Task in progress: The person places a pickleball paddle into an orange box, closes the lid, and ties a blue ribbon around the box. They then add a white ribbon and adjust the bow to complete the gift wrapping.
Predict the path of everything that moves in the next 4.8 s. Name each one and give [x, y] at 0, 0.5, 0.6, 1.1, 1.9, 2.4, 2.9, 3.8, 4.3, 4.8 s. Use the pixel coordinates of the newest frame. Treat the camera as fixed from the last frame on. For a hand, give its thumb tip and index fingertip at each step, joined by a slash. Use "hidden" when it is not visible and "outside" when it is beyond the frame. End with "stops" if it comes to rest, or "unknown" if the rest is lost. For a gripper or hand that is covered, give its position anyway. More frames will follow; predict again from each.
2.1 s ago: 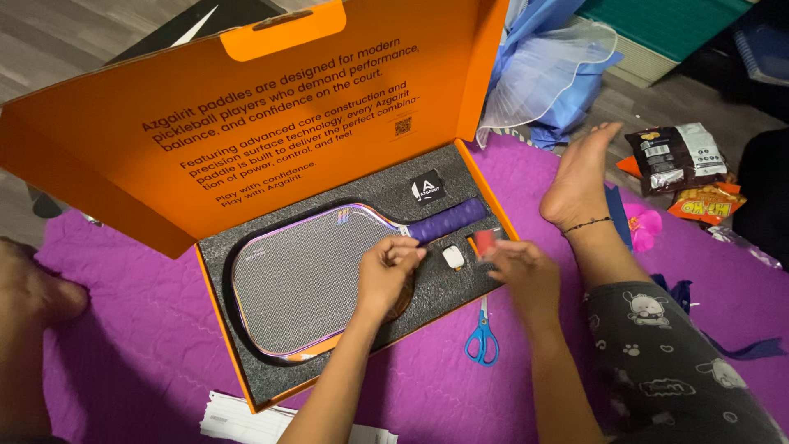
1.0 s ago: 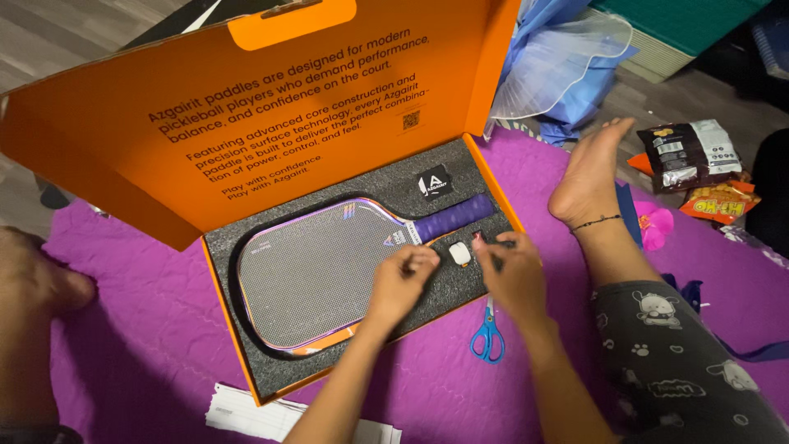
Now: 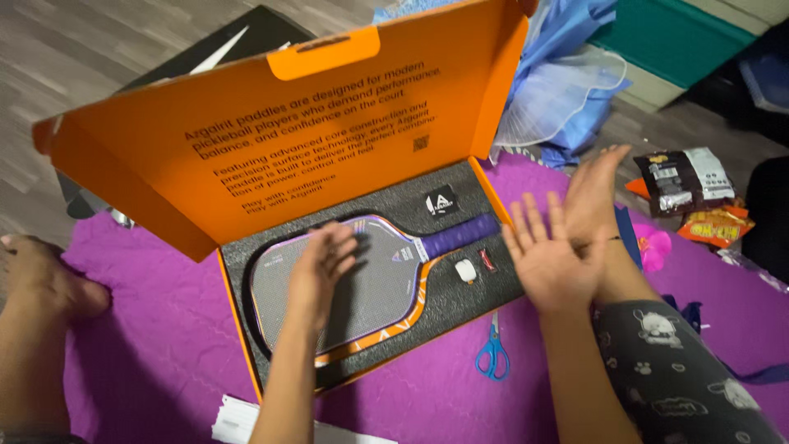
small black square accessory with logo: [440, 201] [439, 202] [438, 200] [437, 199] [441, 200] [446, 196] [444, 196] [453, 186] [476, 202] [438, 195]
left hand: [318, 233]/[339, 224] [423, 239]/[408, 206] [428, 241]/[412, 202] [434, 239]/[418, 207] [440, 210]/[422, 201] [432, 201]/[429, 201] [415, 294]/[414, 289] [436, 231]/[418, 197] [429, 233]/[394, 192] [330, 245]/[286, 227]
right hand: [606, 227]/[545, 195] [433, 215]/[456, 196] [432, 216]/[459, 196] [428, 213]/[459, 198] [442, 208]/[462, 191] [454, 207]/[464, 187] [428, 210]/[463, 192] [441, 192]/[470, 191] [500, 199]/[471, 196] [425, 199]/[456, 184]

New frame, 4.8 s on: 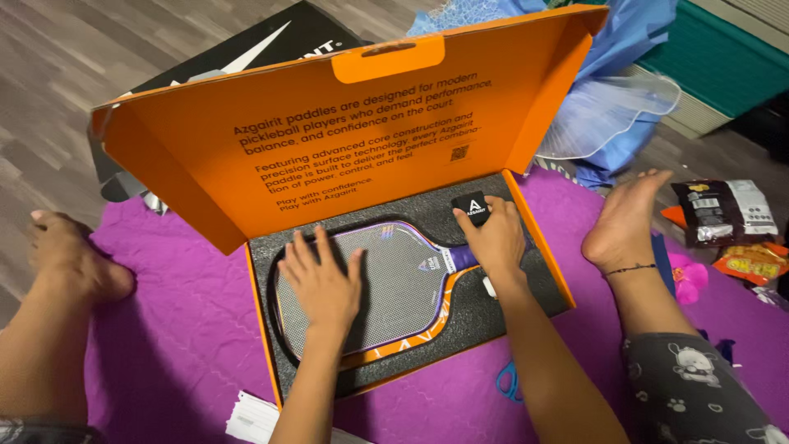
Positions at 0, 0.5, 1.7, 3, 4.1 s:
left hand: [359, 250]/[316, 227] [326, 267]/[287, 245] [332, 276]/[280, 252] [291, 256]/[269, 236] [228, 220]/[224, 203]
right hand: [457, 211]/[489, 198] [458, 220]/[491, 194] [434, 239]/[470, 206] [393, 264]/[404, 220] [365, 355]/[358, 350]

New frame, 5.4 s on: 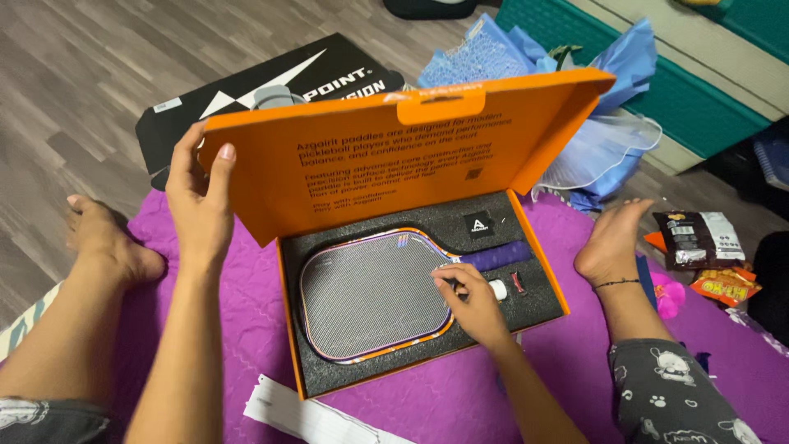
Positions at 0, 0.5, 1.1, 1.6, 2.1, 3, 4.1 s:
orange paddle box: [401, 224] [414, 252] [441, 287] [432, 260] [436, 266] [426, 279] [433, 275]
left hand: [228, 151]/[211, 123] [232, 220]/[244, 172] [258, 327]/[244, 252] [260, 249]/[265, 232] [287, 267]/[277, 237] [287, 300]/[281, 264] [283, 269]/[283, 237]
right hand: [438, 283]/[434, 275] [545, 258]/[516, 252] [617, 258]/[611, 237] [571, 189]/[572, 179] [560, 208]/[565, 181] [674, 206]/[643, 193] [674, 202]/[647, 193]

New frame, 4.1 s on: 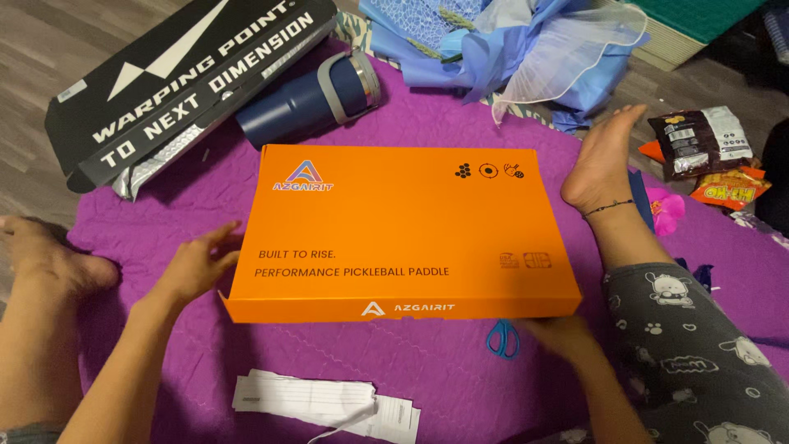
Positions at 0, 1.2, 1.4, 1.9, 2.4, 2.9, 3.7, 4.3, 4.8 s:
left hand: [242, 252]/[237, 218] [292, 320]/[242, 255] [279, 328]/[231, 272] [260, 312]/[259, 312] [255, 321]/[262, 300] [262, 319]/[255, 282] [248, 309]/[241, 287] [261, 320]/[255, 298] [267, 334]/[262, 318]
right hand: [649, 107]/[621, 102] [534, 311]/[559, 273] [537, 308]/[580, 273] [568, 297]/[557, 319] [568, 307]/[548, 312] [558, 305]/[543, 307] [537, 307]/[558, 262] [535, 298]/[559, 250] [537, 302]/[558, 246]

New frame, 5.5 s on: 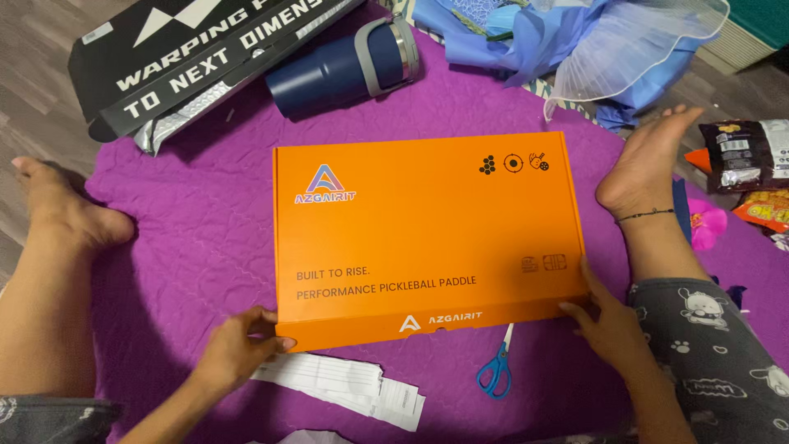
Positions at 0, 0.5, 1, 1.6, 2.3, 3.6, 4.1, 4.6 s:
orange paddle box: [428, 237] [432, 212] [426, 210] [433, 208] [423, 203] stops
dark blue ribbon: [735, 296] [735, 296] [735, 296] [735, 296] [670, 230] [548, 252] [462, 232] [430, 227]
left hand: [291, 341]/[282, 324] [287, 288]/[282, 282] [288, 287]/[277, 282] [292, 292]/[276, 241] [297, 275]/[276, 232] [500, 217]/[513, 235] [401, 164]/[414, 173] [227, 87]/[188, 80]
right hand: [564, 309]/[586, 260] [558, 303]/[586, 259] [552, 301]/[581, 261] [556, 302]/[586, 257] [677, 232]/[692, 240] [498, 257]/[498, 254] [496, 260]/[488, 265] [540, 290]/[534, 302]

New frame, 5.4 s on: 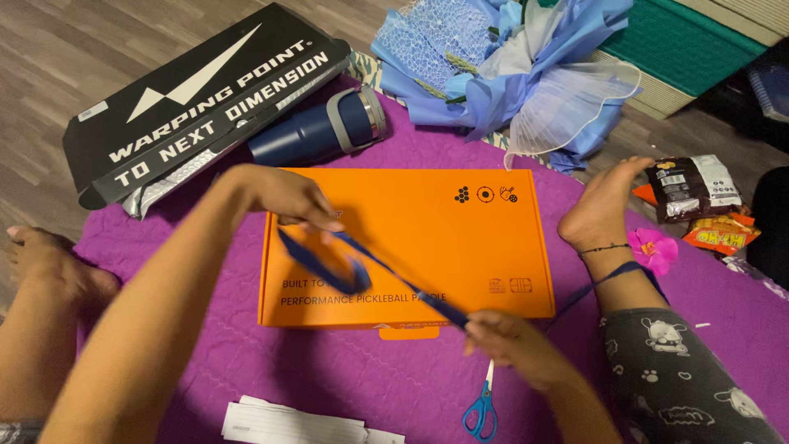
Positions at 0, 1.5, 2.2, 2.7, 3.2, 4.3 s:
orange paddle box: [404, 247] [411, 246] [419, 242] [415, 246] [418, 238] [416, 285]
dark blue ribbon: [419, 294] [379, 371] [453, 364] [460, 366] [486, 353] [309, 200]
left hand: [339, 231]/[323, 247] [257, 214]/[251, 214] [267, 222]/[261, 216] [267, 190]/[264, 193] [268, 185]/[257, 190] [276, 178]/[281, 184]
right hand: [472, 330]/[471, 349] [381, 368]/[377, 357] [427, 304]/[394, 329] [403, 316]/[392, 324] [408, 295]/[390, 313] [451, 358]/[445, 348]

